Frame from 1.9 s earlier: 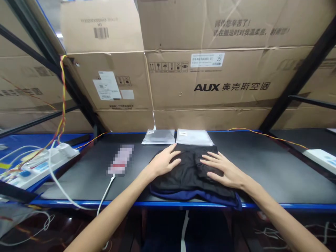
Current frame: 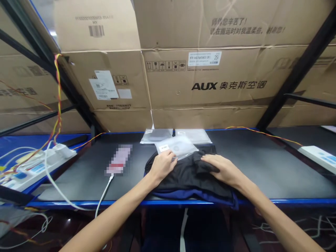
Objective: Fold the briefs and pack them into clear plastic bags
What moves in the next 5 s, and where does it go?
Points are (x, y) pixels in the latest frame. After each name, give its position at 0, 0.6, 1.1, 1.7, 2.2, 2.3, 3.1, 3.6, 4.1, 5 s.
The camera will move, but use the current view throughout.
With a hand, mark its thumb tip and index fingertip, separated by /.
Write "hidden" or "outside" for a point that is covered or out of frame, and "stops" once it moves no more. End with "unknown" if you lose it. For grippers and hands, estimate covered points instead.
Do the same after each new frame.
black briefs: (204, 164) (190, 169) (187, 167) (185, 159) (186, 154) (186, 154) (185, 149) stops
clear plastic bag: (177, 147) (181, 146) (180, 145) (185, 145) (185, 146) (185, 147) (186, 147) (187, 148) (185, 149) (184, 151)
left hand: (175, 158)/(175, 159) (175, 162)/(182, 156) (175, 163)/(184, 158) (175, 160)/(178, 159) (176, 161)/(179, 160) (176, 160)/(179, 159) (175, 160)/(180, 159) (171, 158)/(177, 156) (168, 162)/(177, 160) (182, 158)/(186, 159)
right hand: (211, 170)/(199, 160) (198, 179)/(183, 165) (196, 175)/(181, 165) (188, 163)/(183, 153) (188, 168)/(182, 155) (192, 167)/(184, 156) (192, 157)/(181, 148) (199, 166)/(189, 160) (206, 159)/(197, 156) (203, 164)/(196, 163)

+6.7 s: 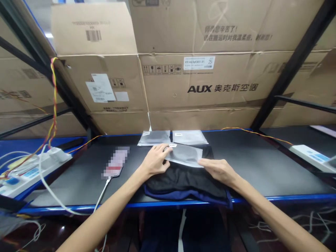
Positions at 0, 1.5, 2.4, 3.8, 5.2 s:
black briefs: (185, 154) (157, 132) stops
clear plastic bag: (184, 155) (155, 133) stops
black briefs: (184, 176) (184, 176) (185, 169) (182, 173) (176, 165)
left hand: (167, 160)/(173, 153) (176, 171)/(180, 157) (171, 149)/(176, 145) (162, 195)/(164, 185) (152, 164)/(146, 166)
right hand: (206, 166)/(198, 164) (190, 172)/(185, 158) (207, 148)/(203, 146) (215, 193)/(211, 188) (182, 180)/(178, 168)

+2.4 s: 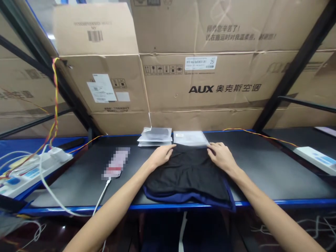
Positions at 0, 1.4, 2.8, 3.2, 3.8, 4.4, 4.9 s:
black briefs: (186, 171) (184, 175) (177, 167) (186, 166) (195, 166) (196, 165) (210, 164)
left hand: (173, 150)/(177, 145) (163, 196)/(165, 187) (153, 165)/(146, 167) (170, 154)/(171, 151) (189, 170)/(189, 163) (179, 160)/(175, 159) (212, 181)/(212, 166)
right hand: (208, 150)/(204, 147) (217, 196)/(213, 191) (184, 182)/(179, 170) (202, 172)/(198, 161) (209, 170)/(204, 160) (220, 169)/(214, 158) (227, 172)/(222, 165)

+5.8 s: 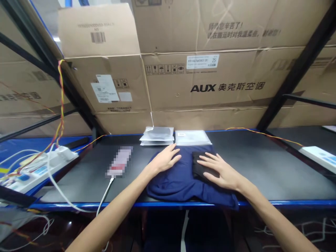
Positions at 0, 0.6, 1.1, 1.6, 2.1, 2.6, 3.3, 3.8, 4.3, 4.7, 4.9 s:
black briefs: (203, 165) (203, 165) (205, 169) (202, 166) (201, 164) (191, 169) (191, 153) (190, 152) (190, 150) stops
clear plastic bag: (193, 137) (194, 142) (195, 152) (179, 147) (181, 149) (188, 148) (189, 150) stops
left hand: (180, 157)/(180, 151) (182, 159)/(188, 153) (175, 164)/(184, 161) (176, 159)/(176, 162) (176, 159)/(177, 155) (177, 161)/(183, 156) (179, 164)/(184, 162) (179, 163)/(181, 164) (178, 163)/(181, 165) (179, 165)/(181, 167) (174, 160)/(176, 162)
right hand: (204, 175)/(197, 163) (204, 175)/(198, 162) (209, 179)/(198, 162) (208, 174)/(198, 163) (207, 172)/(198, 163) (193, 184)/(182, 167) (184, 158)/(187, 153) (193, 167)/(185, 154) (188, 164)/(185, 150) (191, 160)/(183, 149) (190, 169)/(185, 157)

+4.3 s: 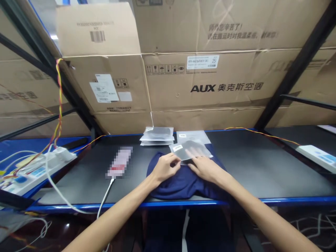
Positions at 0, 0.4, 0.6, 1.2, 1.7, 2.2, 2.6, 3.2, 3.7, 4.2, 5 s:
black briefs: (191, 150) (191, 148) (190, 149) (187, 150) (188, 151) (185, 150) (190, 155) (194, 157) (164, 128) (158, 129) (158, 129)
clear plastic bag: (191, 150) (191, 150) (190, 150) (187, 151) (186, 152) (184, 151) (189, 156) (193, 157) (162, 129) (156, 130) (156, 130)
left hand: (179, 163)/(182, 164) (180, 164)/(182, 166) (175, 160)/(177, 161) (169, 161)/(180, 158) (180, 161)/(186, 158) (194, 167)/(194, 167) (176, 161)/(177, 161) (180, 162)/(190, 154) (156, 136)/(161, 129) (166, 147)/(170, 138) (179, 169)/(182, 155)
right hand: (189, 163)/(185, 149) (192, 159)/(183, 148) (191, 168)/(186, 156) (207, 160)/(199, 157) (204, 166)/(198, 165) (202, 167)/(195, 166) (209, 169)/(203, 169) (213, 170)/(206, 169) (202, 169)/(197, 164) (198, 169)/(193, 162) (192, 172)/(187, 156)

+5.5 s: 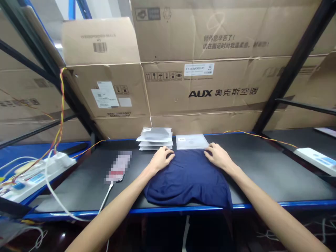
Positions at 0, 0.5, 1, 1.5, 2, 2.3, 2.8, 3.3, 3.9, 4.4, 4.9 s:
navy blue briefs: (187, 177) (187, 181) (188, 180) (187, 177) (187, 171) (188, 168) (184, 169) (180, 168) (187, 168) (191, 169) (181, 167)
left hand: (174, 155)/(174, 154) (170, 154)/(174, 153) (170, 169)/(175, 167) (162, 200)/(161, 191) (159, 170)/(159, 175) (162, 163)/(157, 167) (158, 167)/(153, 174) (154, 166)/(148, 167) (173, 161)/(177, 151) (181, 171)/(182, 168) (164, 166)/(159, 164)
right hand: (206, 151)/(204, 151) (209, 153)/(203, 152) (211, 170)/(205, 166) (220, 192)/(215, 188) (223, 176)/(221, 177) (215, 167)/(216, 168) (199, 172)/(196, 167) (189, 181)/(182, 170) (200, 175)/(195, 167) (204, 171)/(198, 163) (202, 170)/(196, 160)

